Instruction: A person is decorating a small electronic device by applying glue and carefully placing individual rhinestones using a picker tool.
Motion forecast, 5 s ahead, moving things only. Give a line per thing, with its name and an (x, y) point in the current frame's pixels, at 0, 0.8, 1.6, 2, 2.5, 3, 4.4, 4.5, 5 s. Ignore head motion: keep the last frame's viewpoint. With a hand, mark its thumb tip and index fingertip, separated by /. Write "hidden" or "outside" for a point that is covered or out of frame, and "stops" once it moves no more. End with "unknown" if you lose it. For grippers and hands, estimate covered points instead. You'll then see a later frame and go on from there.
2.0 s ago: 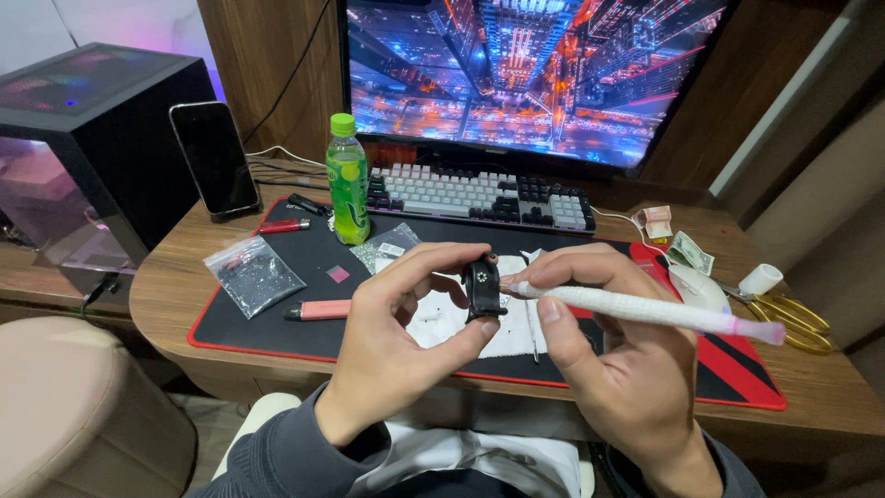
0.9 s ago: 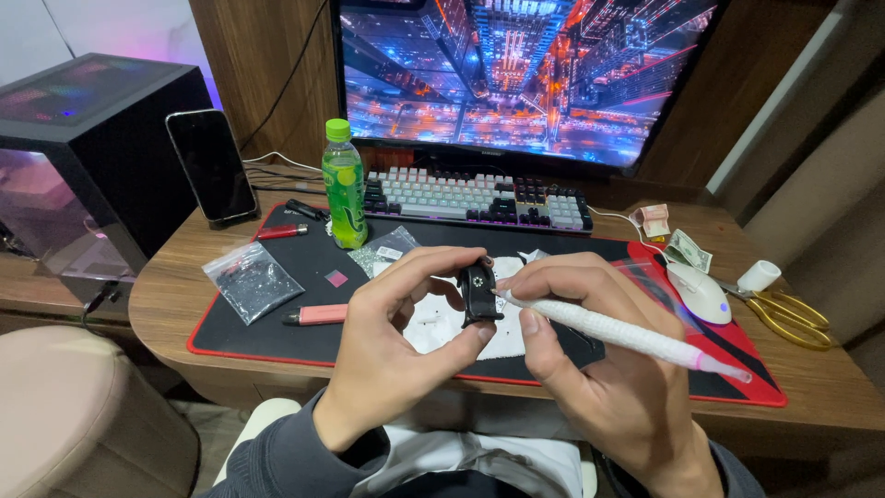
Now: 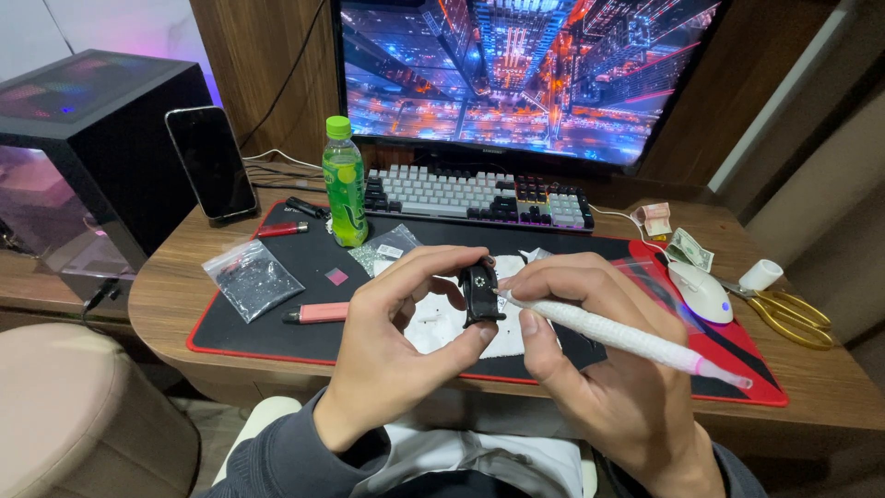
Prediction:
small black device with rhinestone flower: (480, 292) (481, 293) (480, 292) (480, 293) (480, 294) (480, 294) (529, 239) (525, 237) (510, 235)
white rhinestone picker pen with pink end: (622, 338) (636, 325) (626, 330) (624, 331) (629, 331) (667, 326) (712, 382) (712, 381) (683, 374)
left hand: (490, 324)/(484, 257) (492, 327)/(485, 255) (489, 326)/(484, 254) (488, 326)/(484, 257) (489, 326)/(484, 256) (490, 328)/(485, 257) (544, 278)/(529, 192) (538, 277)/(524, 188) (521, 273)/(507, 190)
right hand: (527, 309)/(521, 297) (537, 303)/(528, 287) (529, 307)/(525, 288) (527, 308)/(523, 289) (531, 307)/(524, 289) (556, 292)/(548, 282) (600, 353)/(598, 329) (592, 349)/(588, 325) (572, 348)/(562, 323)

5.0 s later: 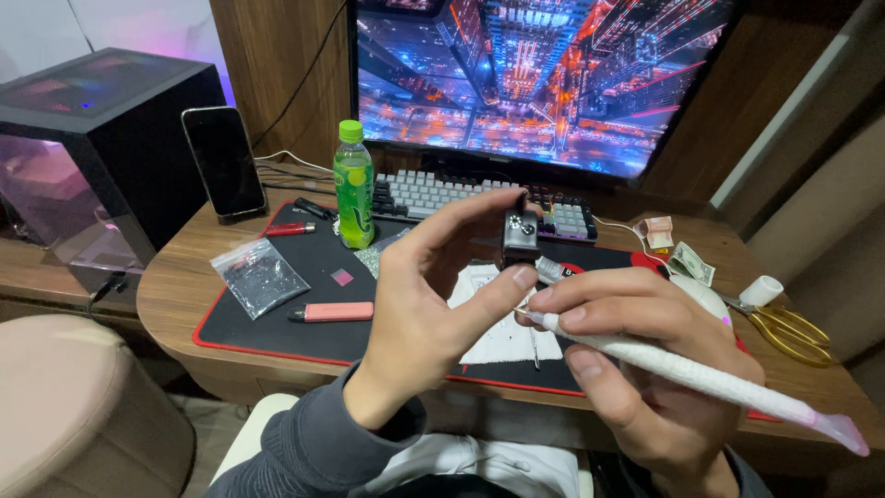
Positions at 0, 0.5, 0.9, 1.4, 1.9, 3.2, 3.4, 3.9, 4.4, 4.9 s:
small black device with rhinestone flower: (520, 235) (486, 213) (492, 241) (490, 251) (486, 245) (480, 236) (482, 237) stops
white rhinestone picker pen with pink end: (684, 372) (663, 234) (566, 245) (542, 252) (530, 263) (510, 285) (511, 287) (508, 289) (509, 294) (535, 258)
left hand: (530, 271)/(519, 192) (498, 244)/(486, 170) (486, 271)/(500, 200) (480, 280)/(498, 209) (472, 272)/(495, 205) (474, 266)/(488, 206) stops
right hand: (578, 345)/(569, 320) (581, 236)/(575, 223) (526, 255)/(525, 257) (516, 263)/(511, 263) (516, 260)/(507, 262) (478, 330)/(496, 260) (479, 328)/(498, 262) (472, 325)/(497, 261) (474, 328)/(491, 271) (522, 248)/(510, 234)

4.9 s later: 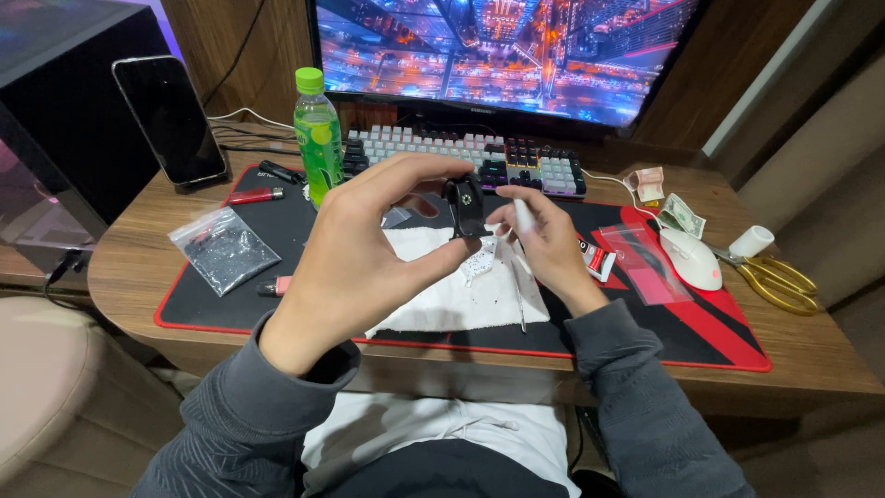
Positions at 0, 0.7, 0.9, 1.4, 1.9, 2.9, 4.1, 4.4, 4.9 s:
small black device with rhinestone flower: (466, 208) (466, 207) (469, 208) (468, 208) (470, 210) (534, 263) stops
white rhinestone picker pen with pink end: (523, 219) (507, 211) (505, 214) (506, 212) (505, 212) (751, 232) (754, 237) stops
left hand: (461, 238)/(474, 171) (467, 236)/(477, 170) (467, 237)/(477, 171) (469, 239)/(479, 172) (469, 239)/(480, 173) (534, 303)/(543, 218) stops
right hand: (509, 209)/(496, 194) (486, 240)/(483, 239) (483, 240)/(481, 248) (481, 242)/(480, 248) (478, 243)/(479, 250) (632, 236)/(620, 245) (619, 235)/(614, 252) (615, 238)/(610, 249) (610, 238)/(610, 252)

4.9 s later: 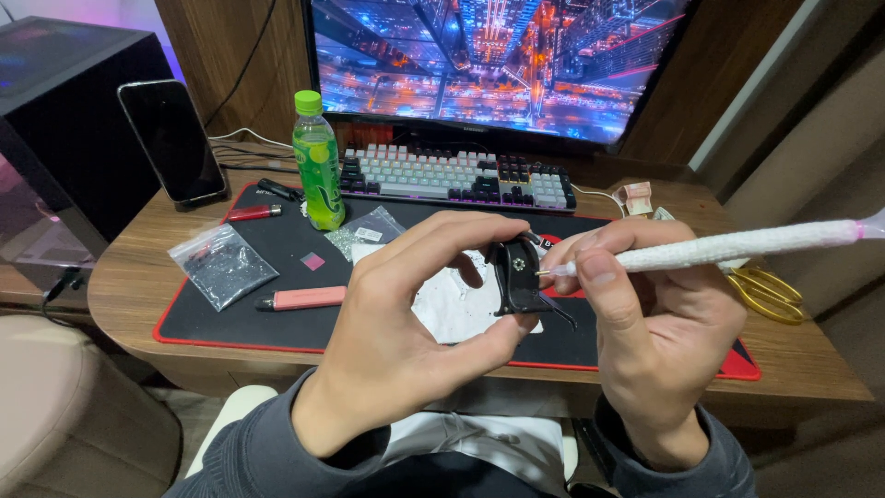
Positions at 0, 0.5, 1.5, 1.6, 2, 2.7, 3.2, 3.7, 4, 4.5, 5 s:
small black device with rhinestone flower: (517, 275) (517, 275) (518, 275) (518, 275) (520, 275) (522, 274) (519, 270) (489, 242) (477, 233) stops
white rhinestone picker pen with pink end: (716, 249) (719, 251) (720, 251) (720, 251) (722, 247) (726, 248) (713, 232) (612, 185) (525, 218) (511, 225) (507, 220)
left hand: (526, 311)/(525, 231) (526, 311)/(525, 231) (523, 313)/(524, 231) (522, 313)/(525, 231) (527, 313)/(526, 231) (530, 321)/(532, 231) (527, 320)/(526, 232) (496, 283)/(494, 198) (485, 275)/(478, 192) (485, 275)/(485, 195) (486, 275)/(489, 196)
right hand: (589, 249)/(590, 261) (589, 251)/(590, 264) (589, 251)/(587, 264) (588, 251)/(587, 262) (602, 248)/(595, 259) (609, 248)/(605, 250) (607, 236)/(600, 243) (546, 192)/(546, 194) (493, 233)/(492, 234) (479, 266)/(477, 249) (482, 269)/(480, 261)

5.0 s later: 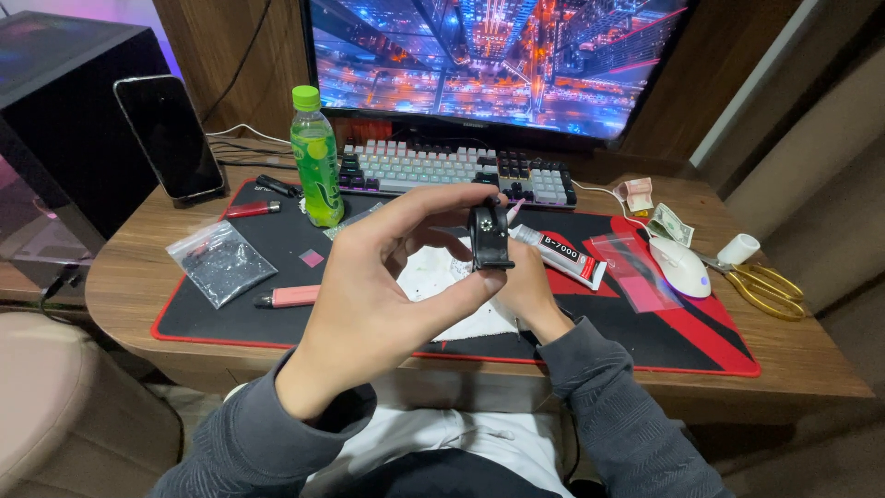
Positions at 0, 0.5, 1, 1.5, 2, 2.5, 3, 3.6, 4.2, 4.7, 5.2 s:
small black device with rhinestone flower: (488, 234) (492, 236) (505, 253) (521, 268) (520, 268) (521, 270) (520, 270) (519, 270) (519, 270) (516, 264) (459, 210)
white rhinestone picker pen with pink end: (510, 217) (512, 217) (646, 181) (705, 224) (708, 235) (711, 238) (710, 239) (706, 239) (705, 239) (704, 229) (671, 199)
left hand: (493, 274)/(495, 194) (496, 276)/(497, 194) (511, 293)/(517, 212) (527, 308)/(532, 225) (524, 308)/(531, 224) (525, 311)/(533, 227) (523, 312)/(530, 227) (522, 307)/(529, 227) (520, 308)/(530, 228) (520, 304)/(527, 223) (470, 252)/(458, 164)
right hand: (484, 266)/(482, 258) (487, 260)/(482, 252) (579, 187)/(575, 193) (601, 232)/(592, 243) (594, 237)/(590, 247) (593, 241)/(589, 248) (588, 241)/(586, 250) (586, 244)/(582, 250) (588, 239)/(586, 248) (601, 228)/(593, 237) (584, 201)/(573, 210)

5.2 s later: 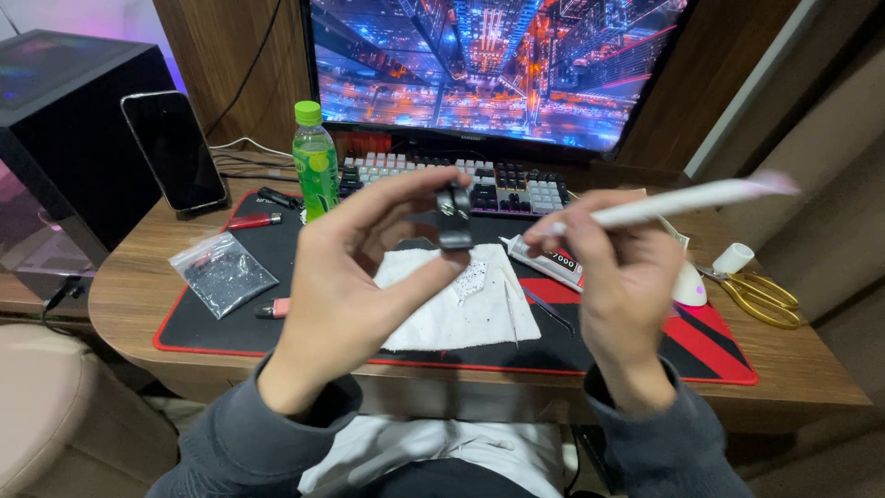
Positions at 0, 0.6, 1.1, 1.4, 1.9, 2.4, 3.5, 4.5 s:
small black device with rhinestone flower: (454, 217) (452, 219) (460, 225) (461, 226) (465, 228) (466, 230) (493, 260) (505, 276)
white rhinestone picker pen with pink end: (657, 206) (508, 236) (503, 238) (503, 238) (502, 238) (501, 238) (616, 194) (680, 242)
left hand: (464, 258)/(452, 174) (452, 256)/(455, 176) (461, 262)/(465, 185) (462, 264)/(466, 186) (463, 266)/(470, 187) (465, 268)/(469, 192) (494, 297)/(506, 220) (507, 309)/(520, 234)
right hand: (574, 209)/(565, 218) (481, 250)/(480, 255) (481, 258)/(479, 259) (483, 258)/(479, 258) (485, 261)/(478, 255) (485, 263)/(478, 258) (577, 200)/(567, 222) (570, 249)/(569, 254)

